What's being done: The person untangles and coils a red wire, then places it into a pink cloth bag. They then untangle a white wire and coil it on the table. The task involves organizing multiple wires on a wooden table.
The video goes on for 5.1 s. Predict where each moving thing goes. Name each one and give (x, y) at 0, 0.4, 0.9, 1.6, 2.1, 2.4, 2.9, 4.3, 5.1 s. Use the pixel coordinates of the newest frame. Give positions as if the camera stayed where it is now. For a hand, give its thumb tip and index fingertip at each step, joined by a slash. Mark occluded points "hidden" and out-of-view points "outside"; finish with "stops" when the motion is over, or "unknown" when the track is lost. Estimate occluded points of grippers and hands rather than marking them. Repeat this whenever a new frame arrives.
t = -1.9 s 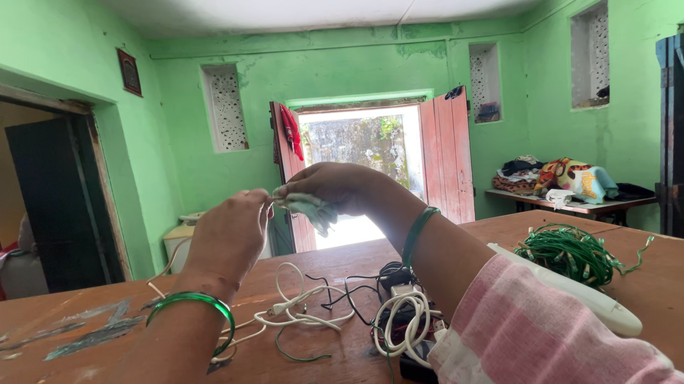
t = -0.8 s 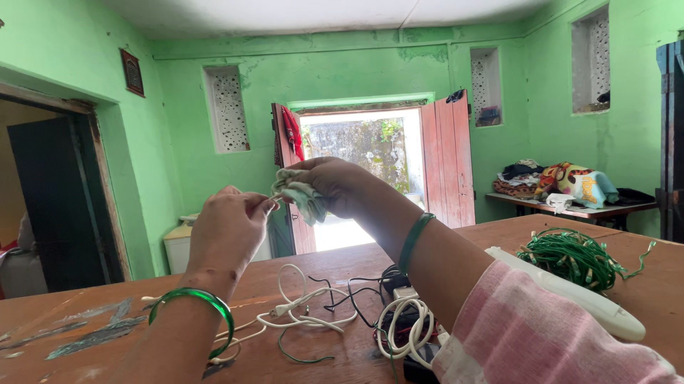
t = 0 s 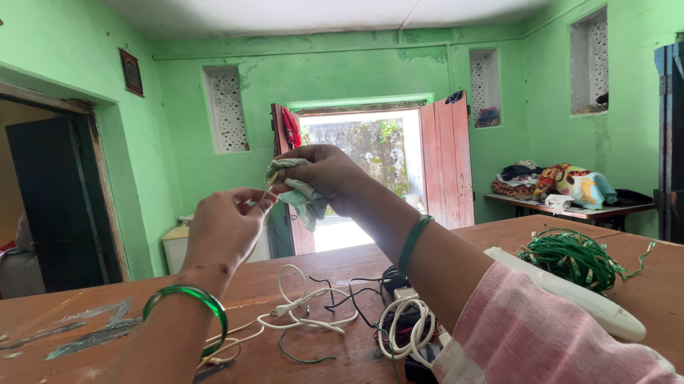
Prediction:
pale green cloth rag: (301, 196) (302, 198) (305, 202) (360, 259) (349, 315) stops
cream audio cable: (262, 208) (272, 209) (275, 224) (277, 248) (272, 252) (284, 247) (299, 259) (282, 264) (269, 249)
left hand: (273, 198)/(270, 203) (278, 207)/(275, 209) (292, 208)/(289, 207) (281, 216)/(275, 220) (259, 192)/(263, 202) (253, 188)/(219, 174) (268, 193)/(274, 202) (218, 173)/(220, 172) (220, 167)/(240, 192)
right hand: (283, 171)/(277, 164) (283, 176)/(277, 167) (277, 171)/(281, 169) (327, 258)/(326, 245) (254, 220)/(256, 218) (259, 195)/(262, 204) (260, 181)/(269, 187) (233, 214)/(236, 212) (254, 174)/(241, 168)

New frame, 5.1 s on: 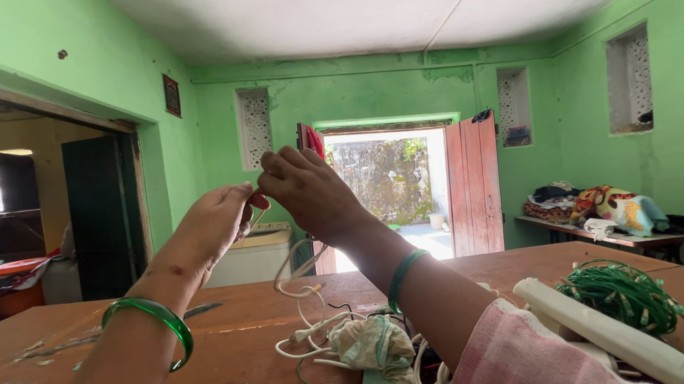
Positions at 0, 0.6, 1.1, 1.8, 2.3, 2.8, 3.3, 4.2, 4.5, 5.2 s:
cream audio cable: (291, 267) (246, 193) (203, 204) (239, 206) (281, 229) (237, 204) (235, 239) (277, 228) (263, 250) (256, 217)
left hand: (246, 184)/(265, 209) (213, 164)/(212, 181) (154, 190)/(167, 187) (231, 184)/(242, 202) (273, 196)/(276, 220) (191, 180)/(213, 184) (197, 177)/(204, 185) (271, 214)/(282, 237) (272, 233)/(266, 251) (243, 197)/(237, 232)
right hand: (278, 192)/(267, 186) (263, 201)/(255, 174) (234, 225)/(224, 241) (243, 204)/(250, 202) (282, 202)/(282, 205) (262, 210)/(260, 216) (258, 263)/(239, 254) (286, 215)/(284, 218) (281, 233)/(272, 229) (299, 164)/(298, 172)

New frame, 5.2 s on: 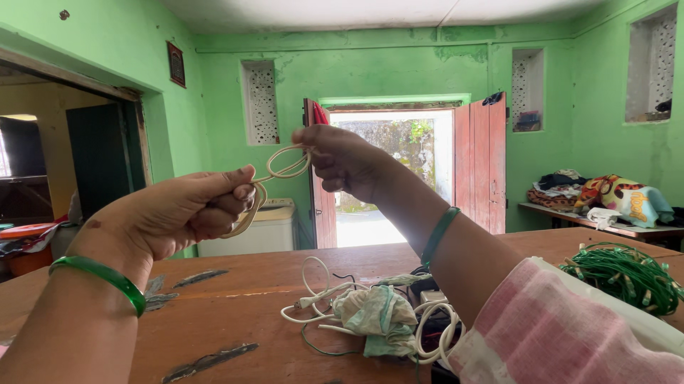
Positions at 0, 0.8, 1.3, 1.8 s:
cream audio cable: (260, 187) (252, 206) (237, 194) (173, 191)
left hand: (247, 164)/(240, 199) (240, 166)/(239, 191) (233, 168)/(229, 195) (148, 165)/(153, 178)
right hand: (304, 136)/(302, 145) (261, 175)/(257, 196) (324, 154)/(319, 156) (312, 194)/(310, 198)

